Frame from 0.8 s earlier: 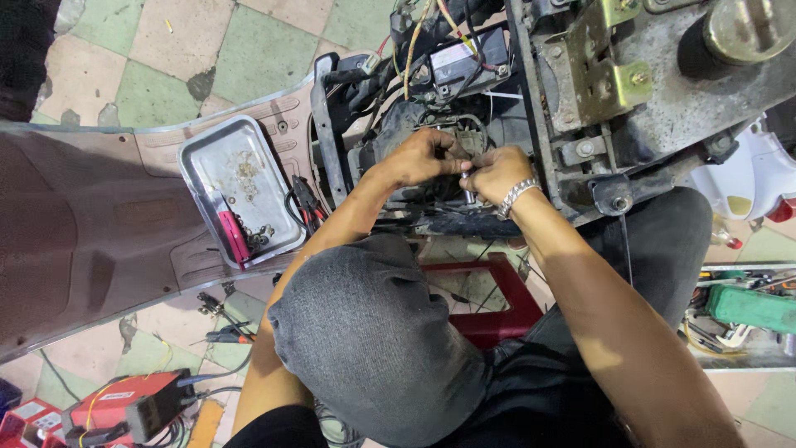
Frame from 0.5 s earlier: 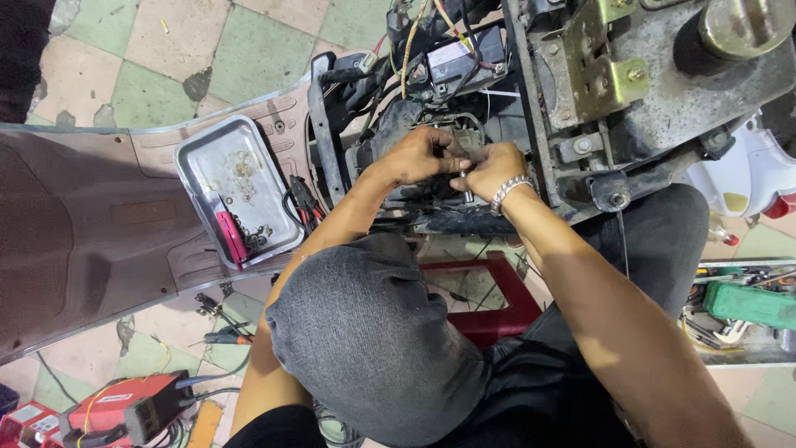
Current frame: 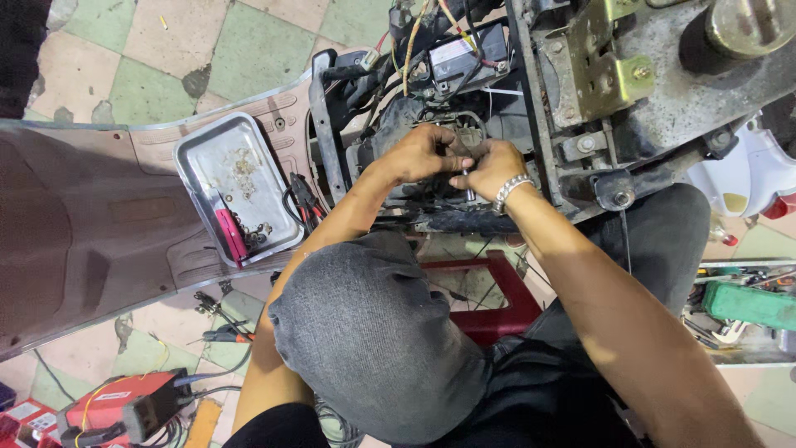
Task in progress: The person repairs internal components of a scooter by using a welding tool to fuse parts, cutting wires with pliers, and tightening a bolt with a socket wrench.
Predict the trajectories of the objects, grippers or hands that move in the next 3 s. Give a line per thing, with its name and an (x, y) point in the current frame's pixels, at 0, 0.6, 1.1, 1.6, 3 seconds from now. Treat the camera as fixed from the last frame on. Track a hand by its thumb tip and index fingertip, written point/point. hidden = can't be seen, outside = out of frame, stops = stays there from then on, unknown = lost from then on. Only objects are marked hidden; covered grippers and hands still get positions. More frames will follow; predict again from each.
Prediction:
right hand: (456, 182)/(474, 162) (455, 178)/(465, 160) (455, 180)/(465, 161) (457, 181)/(469, 168) (496, 203)/(486, 209)

